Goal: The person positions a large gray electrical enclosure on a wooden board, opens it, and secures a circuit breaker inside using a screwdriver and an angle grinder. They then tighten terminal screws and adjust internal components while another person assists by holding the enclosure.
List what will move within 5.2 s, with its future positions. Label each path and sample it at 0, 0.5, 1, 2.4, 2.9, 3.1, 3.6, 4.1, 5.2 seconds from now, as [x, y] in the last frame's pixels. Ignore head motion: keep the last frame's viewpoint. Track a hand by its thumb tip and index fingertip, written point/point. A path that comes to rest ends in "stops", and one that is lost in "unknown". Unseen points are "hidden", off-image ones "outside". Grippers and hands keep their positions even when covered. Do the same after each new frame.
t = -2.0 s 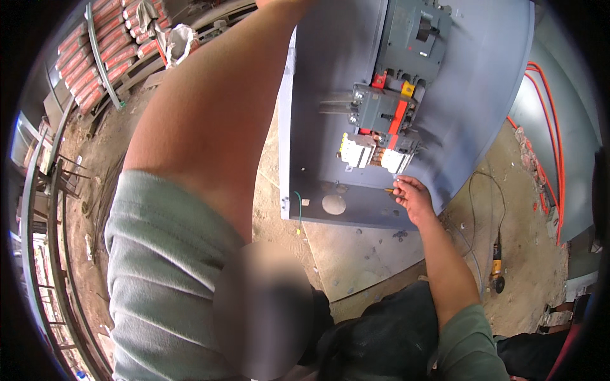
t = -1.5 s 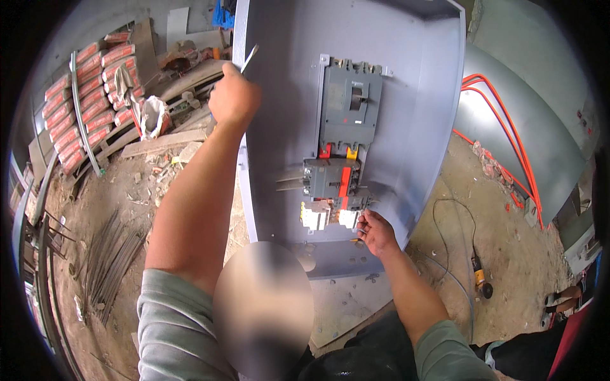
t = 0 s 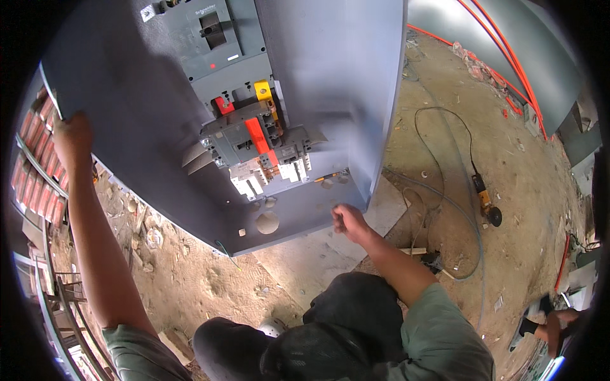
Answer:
large gray electrical enclosure: [246, 110] [235, 122] [244, 119] [242, 122] [244, 125] [245, 124] [253, 130] [251, 125] [242, 128]
yellow-handled screwdriver: [58, 110] [41, 143] [38, 140] [50, 124] [52, 120] [51, 122] [59, 107] [56, 114] [43, 128]
yellow and black utility knife: [324, 178] [324, 178] [324, 178] [279, 194] [305, 248] [349, 244] [348, 240] hidden hidden
left hand: [75, 114]/[66, 113] [64, 129]/[58, 129] [65, 126]/[64, 127] [72, 116]/[70, 115] [75, 114]/[72, 117] [73, 112]/[68, 113] [78, 105]/[73, 105] [76, 111]/[71, 113] [71, 122]/[66, 123]
right hand: [334, 210]/[332, 215] [336, 179]/[339, 167] [341, 176]/[346, 169] [285, 197]/[288, 190] [318, 252]/[324, 249] [349, 252]/[356, 249] [353, 237]/[354, 234] [328, 245]/[333, 239] [278, 214]/[278, 208]

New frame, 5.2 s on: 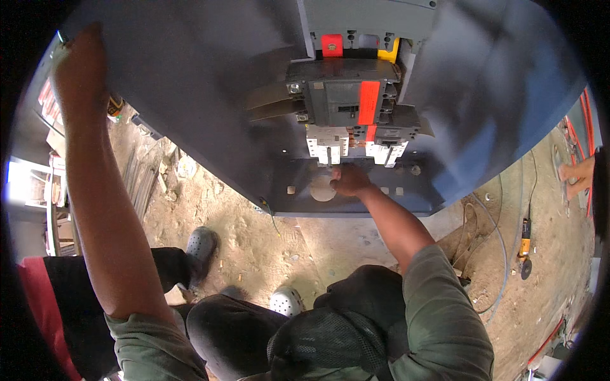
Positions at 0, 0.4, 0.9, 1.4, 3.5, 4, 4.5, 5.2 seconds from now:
large gray electrical enclosure: [348, 81] [355, 76] [352, 75] [355, 76] hidden [378, 71] [373, 65] [361, 65]
yellow-handled screwdriver: hidden hidden hidden hidden hidden [57, 86] [47, 106] [54, 100]
right hand: [340, 183]/[342, 176] [334, 178]/[335, 162] [326, 161]/[336, 155] [381, 170]/[394, 161] [438, 259]/[442, 255] [483, 173]/[505, 154] [493, 173]/[506, 146] [496, 150]/[511, 128]

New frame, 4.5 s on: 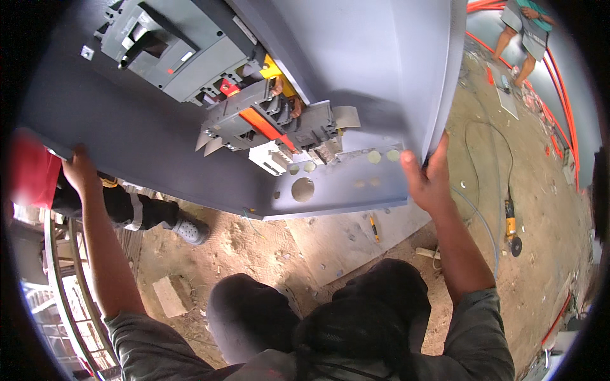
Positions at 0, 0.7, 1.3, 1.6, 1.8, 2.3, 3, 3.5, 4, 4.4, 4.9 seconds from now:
large gray electrical enclosure: [262, 95] [251, 100] [257, 113] [256, 121] [265, 113] [264, 111] [259, 113] [247, 109] [236, 105] [231, 100] [234, 100]
yellow-handled screwdriver: [63, 158] [68, 154] [65, 152] [62, 158] [64, 155] [61, 186] [66, 193] [69, 194] [80, 196] [80, 193] [77, 198]
left hand: [82, 142]/[78, 135] [82, 144]/[80, 141] [80, 142]/[76, 145] [78, 148]/[78, 147] [78, 149]/[75, 153] [74, 171]/[74, 174] [80, 178]/[76, 180] [89, 175]/[84, 177] [90, 184]/[84, 188] [87, 187]/[83, 186] [94, 173]/[89, 174]
right hand: [409, 150]/[432, 120] [410, 128]/[432, 101] [411, 109]/[426, 78] [412, 101]/[423, 71] [416, 96]/[421, 61] [415, 92]/[427, 47] [407, 99]/[411, 58] [412, 104]/[418, 59] [412, 103]/[419, 59] [480, 92]/[454, 51] [433, 64]/[415, 55]

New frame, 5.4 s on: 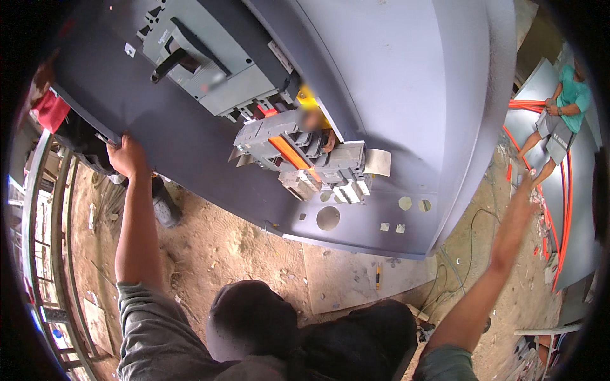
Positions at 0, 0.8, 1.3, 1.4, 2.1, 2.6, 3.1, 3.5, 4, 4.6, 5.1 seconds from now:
large gray electrical enclosure: [291, 119] [274, 121] [293, 118] [297, 116] [303, 123] [293, 124] [283, 122] [257, 137] [258, 91] [311, 145] [314, 135]
yellow-handled screwdriver: [109, 141] [104, 143] [104, 145] [105, 146] [103, 149] [103, 149] [100, 153] [102, 155] [132, 134] [130, 151] [124, 161]
left hand: [127, 130]/[123, 128] [122, 133]/[115, 132] [120, 138]/[113, 136] [120, 139]/[113, 136] [120, 140]/[117, 136] [120, 143]/[117, 139] [116, 145]/[112, 143] [121, 145]/[116, 140] [146, 144]/[134, 141] [151, 149]/[147, 137] [146, 155]/[138, 139]
right hand: [494, 191]/[487, 175] [438, 302]/[441, 279] [362, 211]/[361, 193] [359, 208]/[357, 191] [350, 199]/[351, 189] [319, 206]/[322, 193] [330, 242]/[332, 231] [466, 149]/[483, 126] [472, 180]/[489, 163] [389, 291]/[396, 294] [342, 258]/[349, 243]

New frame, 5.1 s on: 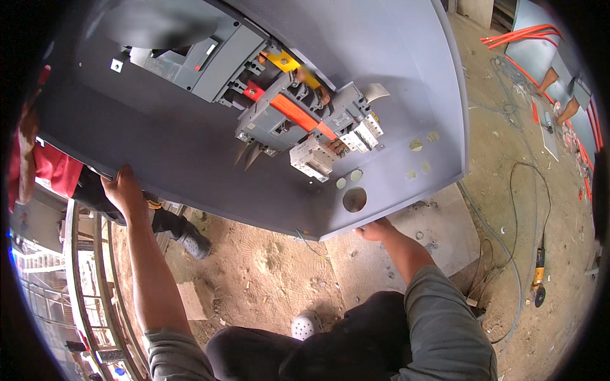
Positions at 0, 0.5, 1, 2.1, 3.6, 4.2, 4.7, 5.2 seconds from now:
large gray electrical enclosure: [276, 105] [273, 99] [265, 95] [318, 82] [317, 102] [320, 107] [293, 105] [275, 105]
yellow-handled screwdriver: [104, 175] [105, 181] [102, 179] [124, 101] [92, 116] hidden hidden hidden
left hand: [123, 164]/[114, 153] [121, 172]/[114, 165] [119, 173]/[110, 170] [137, 99]/[127, 96] [117, 106]/[117, 97] [124, 109]/[123, 98] unknown
right hand: [355, 232]/[356, 215] [385, 232]/[389, 225] [437, 176]/[464, 156] [459, 106]/[469, 105] [328, 184]/[332, 174] [369, 230]/[373, 224] [478, 309]/[480, 311] [522, 243]/[534, 244]

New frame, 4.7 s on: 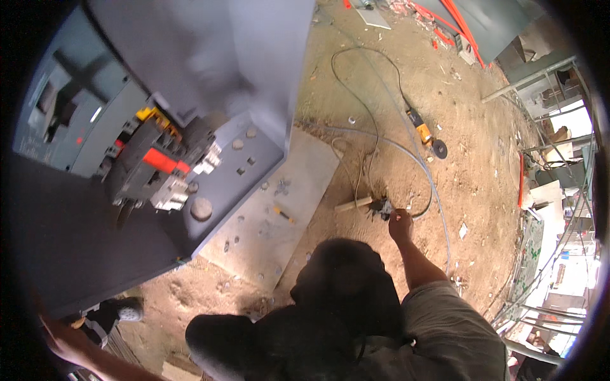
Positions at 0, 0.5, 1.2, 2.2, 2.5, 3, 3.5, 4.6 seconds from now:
large gray electrical enclosure: [132, 156] [117, 164] [120, 172] [132, 142] stops
yellow-handled screwdriver: hidden hidden hidden [269, 195] [252, 198] [288, 187] [336, 186] [326, 201]
yellow and black angle grinder: [424, 133] [424, 133] [428, 141] [315, 184] [296, 191] [317, 213] [415, 156] [395, 145]
right hand: [393, 207]/[396, 207] [400, 132]/[413, 127] [422, 131]/[429, 126] [330, 188]/[319, 161] [344, 191]/[337, 188] [328, 230]/[316, 216] [404, 166]/[397, 155] [383, 158]/[375, 149]

